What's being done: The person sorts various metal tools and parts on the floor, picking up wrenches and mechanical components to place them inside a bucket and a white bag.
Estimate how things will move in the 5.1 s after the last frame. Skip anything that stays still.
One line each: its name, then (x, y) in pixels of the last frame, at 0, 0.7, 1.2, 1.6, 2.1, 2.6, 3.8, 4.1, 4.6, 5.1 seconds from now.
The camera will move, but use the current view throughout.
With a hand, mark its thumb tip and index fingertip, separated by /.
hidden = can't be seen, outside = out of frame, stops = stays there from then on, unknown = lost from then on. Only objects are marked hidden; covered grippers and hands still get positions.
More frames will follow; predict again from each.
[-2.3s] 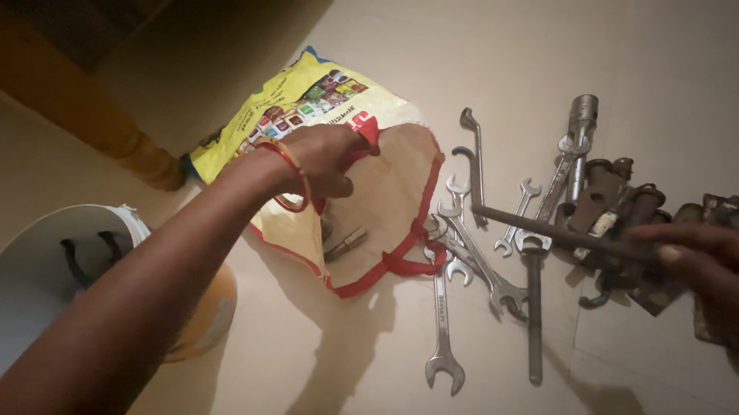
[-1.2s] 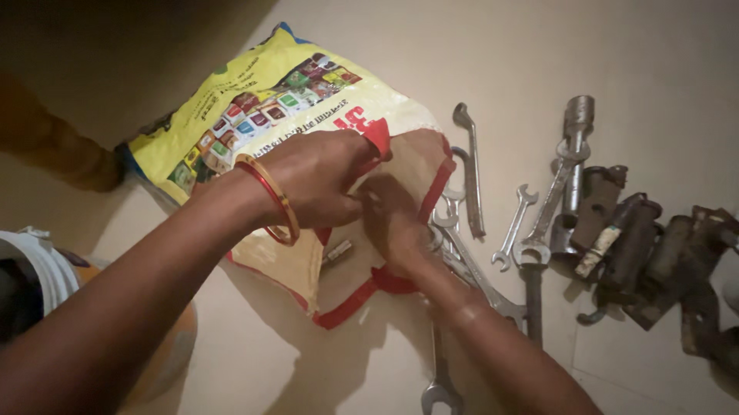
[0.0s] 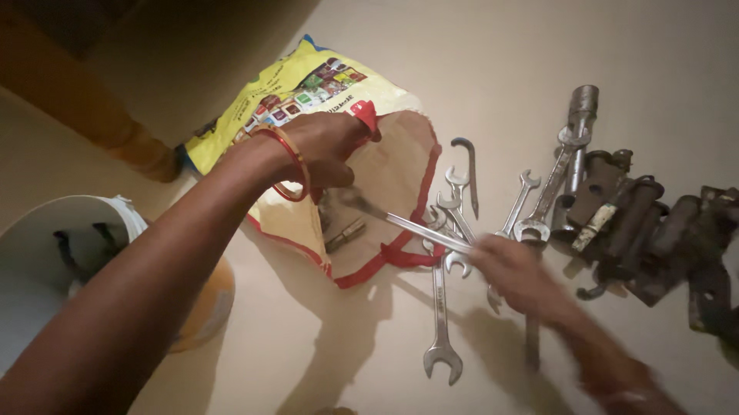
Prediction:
yellow and white printed bag with red trim: (314, 159) (325, 145) (320, 150) (316, 156) (323, 156) (319, 150) (322, 158) (323, 157) (324, 142) (309, 152)
long dark steel bar: (532, 325) (532, 325) (532, 325) (532, 325) (532, 325) (532, 293) (494, 291) (376, 210) hidden hidden
left hand: (338, 174)/(375, 140) (369, 194)/(391, 143) (350, 184)/(373, 153) (348, 186)/(368, 158) (354, 187)/(378, 162) (358, 182)/(383, 158) (349, 174)/(385, 146) (369, 193)/(384, 156) (374, 188)/(373, 167) (360, 180)/(369, 163)
right hand: (476, 257)/(474, 267) (322, 200)/(324, 192) (526, 232)/(526, 229) (621, 249)/(620, 251) (573, 210)/(596, 221) (514, 233)/(534, 228) (517, 315)/(530, 306) (378, 219)/(379, 208) (357, 201)/(353, 175) (537, 221)/(553, 211)

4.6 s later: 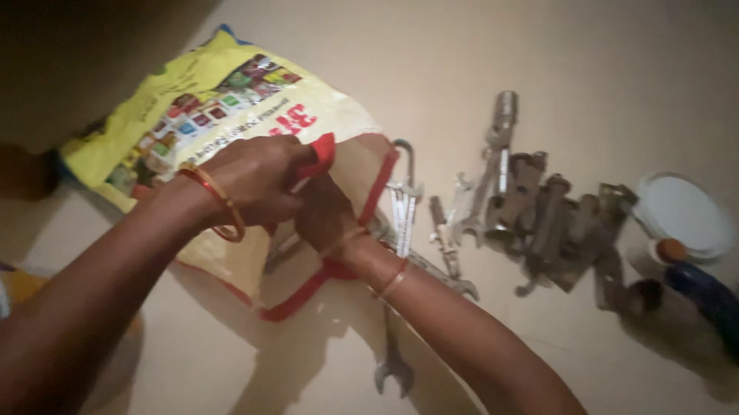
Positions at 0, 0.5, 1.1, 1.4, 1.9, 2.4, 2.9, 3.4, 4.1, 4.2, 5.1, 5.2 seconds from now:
yellow and white printed bag with red trim: (237, 161) (221, 173) (225, 171) (233, 173) (233, 175) (229, 176) (238, 182) (240, 186) (224, 159) (218, 160) (227, 175) (233, 178)
flat tapered metal piece with hole: (521, 190) (518, 185) (534, 191) (531, 225) (433, 211) stops
chrome double-ended socket wrench: (503, 167) (503, 167) (503, 167) (503, 167) (494, 155) (478, 154) (523, 230) (425, 325) hidden hidden (299, 186) (299, 186)
left hand: (299, 206)/(297, 182) (285, 197)/(294, 177) (286, 199)/(294, 176) (288, 200)/(293, 181) (293, 206)/(299, 184) (296, 205)/(298, 183) (260, 196)/(300, 155) (268, 192)/(302, 172) (298, 194)/(312, 178) (293, 189)/(308, 177) (294, 186)/(298, 160) (284, 189)/(295, 157)
right hand: (289, 218)/(281, 190) (470, 217)/(484, 205) (518, 185)/(520, 190) (543, 240)/(543, 216) (478, 190)/(476, 181) (469, 196)/(469, 191) (518, 247)/(516, 250) (429, 348)/(422, 315) (261, 188)/(256, 181) (260, 181)/(253, 171) (472, 216)/(516, 168) (475, 221)/(509, 180)

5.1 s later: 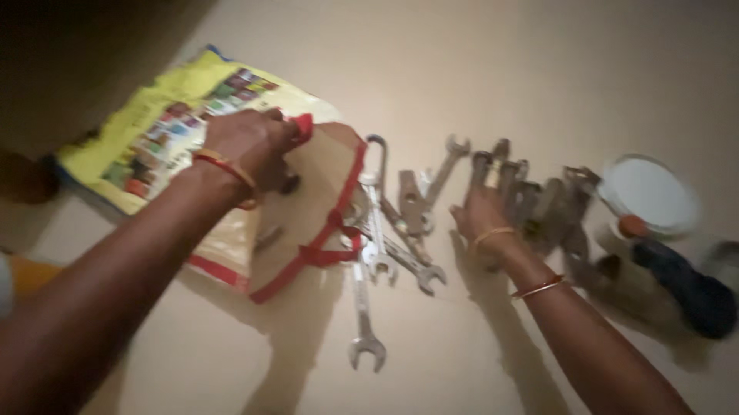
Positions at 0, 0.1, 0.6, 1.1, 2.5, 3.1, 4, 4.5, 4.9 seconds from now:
yellow and white printed bag with red trim: (225, 167) (230, 169) (238, 168) (245, 167) (223, 152) (225, 157) (222, 157) (230, 157) (237, 165)
dark steel pin with flat head: (478, 179) (478, 179) (475, 188) (437, 239) hidden hidden hidden hidden hidden
steel pin with worn pale label: (494, 175) (494, 175) (494, 175) (494, 175) (494, 175) (494, 175) (476, 179) (470, 201) (476, 208)
left hand: (283, 174)/(286, 152) (274, 177)/(283, 150) (231, 177)/(278, 133) (236, 188)/(272, 140) (252, 172)/(276, 154) (271, 177)/(291, 153) (272, 180)/(293, 151) (266, 177)/(290, 152) (277, 171)/(295, 144)
right hand: (451, 197)/(482, 148) (457, 204)/(486, 165) (462, 214)/(469, 204) (456, 237)/(439, 233) (273, 168)/(271, 151) (436, 171)/(441, 166) (461, 219)/(468, 218) (446, 226)/(464, 233) (455, 232)/(465, 246)

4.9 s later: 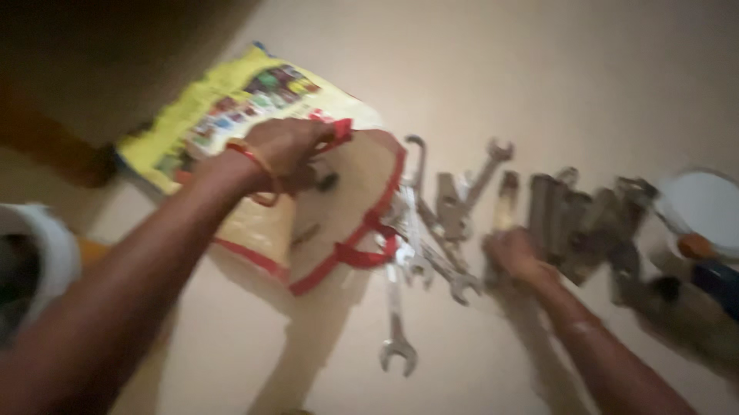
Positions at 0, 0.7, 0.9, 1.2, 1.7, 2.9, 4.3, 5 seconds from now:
yellow and white printed bag with red trim: (271, 164) (254, 162) (247, 155) (240, 154) (243, 155) (262, 164) (257, 155) (234, 160)
flat tapered metal piece with hole: (450, 206) (450, 206) (450, 206) (450, 206) (436, 195) (418, 215) hidden hidden
steel pin with worn pale label: (503, 214) (347, 163) hidden hidden hidden hidden hidden hidden
left hand: (312, 172)/(332, 144) (312, 182)/(314, 155) (296, 183)/(306, 159) (299, 165)/(315, 154) (313, 165)/(334, 149) (303, 161)/(325, 135) (323, 175)/(331, 154) (293, 172)/(328, 131)
right hand: (484, 239)/(492, 254) (358, 177)/(354, 177) (342, 151)/(343, 153) (344, 155)/(350, 155) (438, 200)/(450, 210) (427, 227)/(422, 231) (411, 199)/(418, 195) (517, 237)/(554, 219)

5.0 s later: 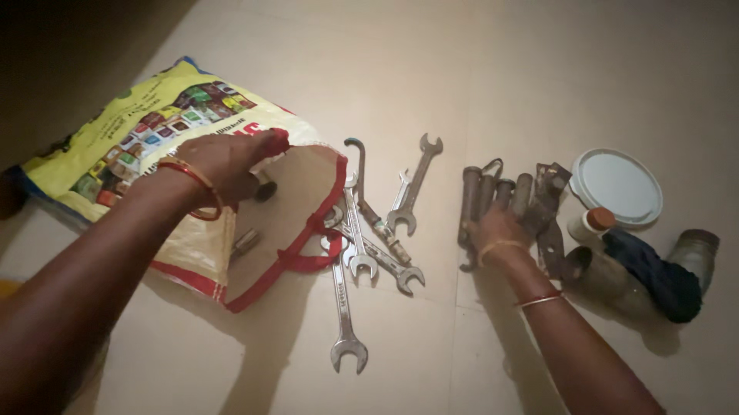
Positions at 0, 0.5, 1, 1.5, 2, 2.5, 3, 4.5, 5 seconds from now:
yellow and white printed bag with red trim: (194, 175) (209, 182) (220, 179) (212, 177) (211, 167) (213, 181) (205, 180) (214, 188) (202, 172)
dark steel pin with flat head: (470, 205) (470, 205) (470, 205) (470, 205) (470, 205) (446, 194) (453, 225) (319, 213) hidden
dark cylindrical steel pin: (486, 202) (485, 224) (496, 224) (309, 221) hidden hidden hidden hidden hidden
left hand: (251, 182)/(281, 142) (246, 170)/(284, 140) (239, 159)/(286, 138) (253, 171)/(284, 148) (262, 175)/(272, 161) (277, 193)/(292, 154) (276, 187)/(294, 149) (275, 190)/(305, 135) (273, 170)/(295, 129)
right hand: (466, 224)/(497, 205) (465, 253)/(494, 248) (506, 246)/(501, 256) (346, 238)/(337, 233) (279, 199)/(280, 183) (437, 211)/(452, 213) (464, 224)/(453, 232) (357, 212)/(350, 220) (263, 167)/(263, 149)

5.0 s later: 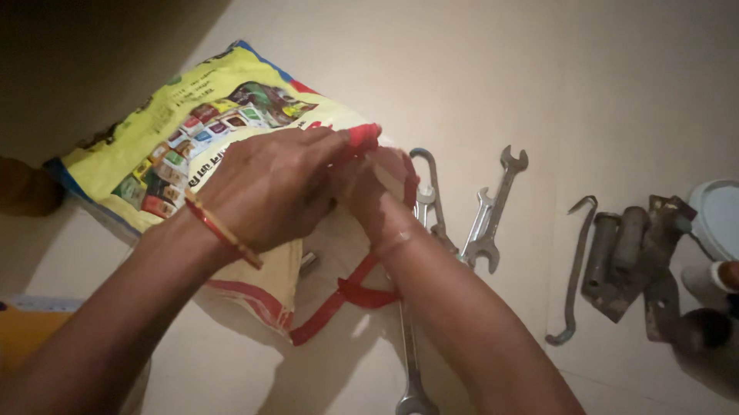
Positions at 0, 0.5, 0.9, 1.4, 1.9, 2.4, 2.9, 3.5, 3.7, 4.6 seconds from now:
yellow and white printed bag with red trim: (242, 179) (231, 188) (248, 180) (254, 186) (234, 192) (234, 189) (243, 188) (243, 183) (248, 186) (250, 201)
small metal fitting with pale band: (478, 287) (478, 287) (486, 270) (505, 287) hidden hidden hidden hidden hidden hidden
short metal hook with bluish end: (434, 184) (434, 184) (434, 184) (434, 184) (434, 184) (434, 184) (427, 179) (575, 251) (542, 262) (469, 217)
left hand: (329, 182)/(363, 131) (315, 197)/(374, 139) (329, 201)/(362, 158) (333, 194)/(362, 111) (319, 176)/(360, 126) (313, 178)/(368, 145) (327, 195)/(373, 168) (333, 196)/(380, 158) (329, 200)/(377, 155) (330, 184)/(374, 141)
right hand: (311, 167)/(312, 145) (488, 240)/(486, 231) (462, 247)/(455, 248) (476, 247)/(485, 231) (337, 192)/(342, 186) (391, 211)/(387, 199) (426, 205)/(440, 206) (550, 197)/(556, 205) (532, 206)/(550, 199) (524, 239)/(502, 224)

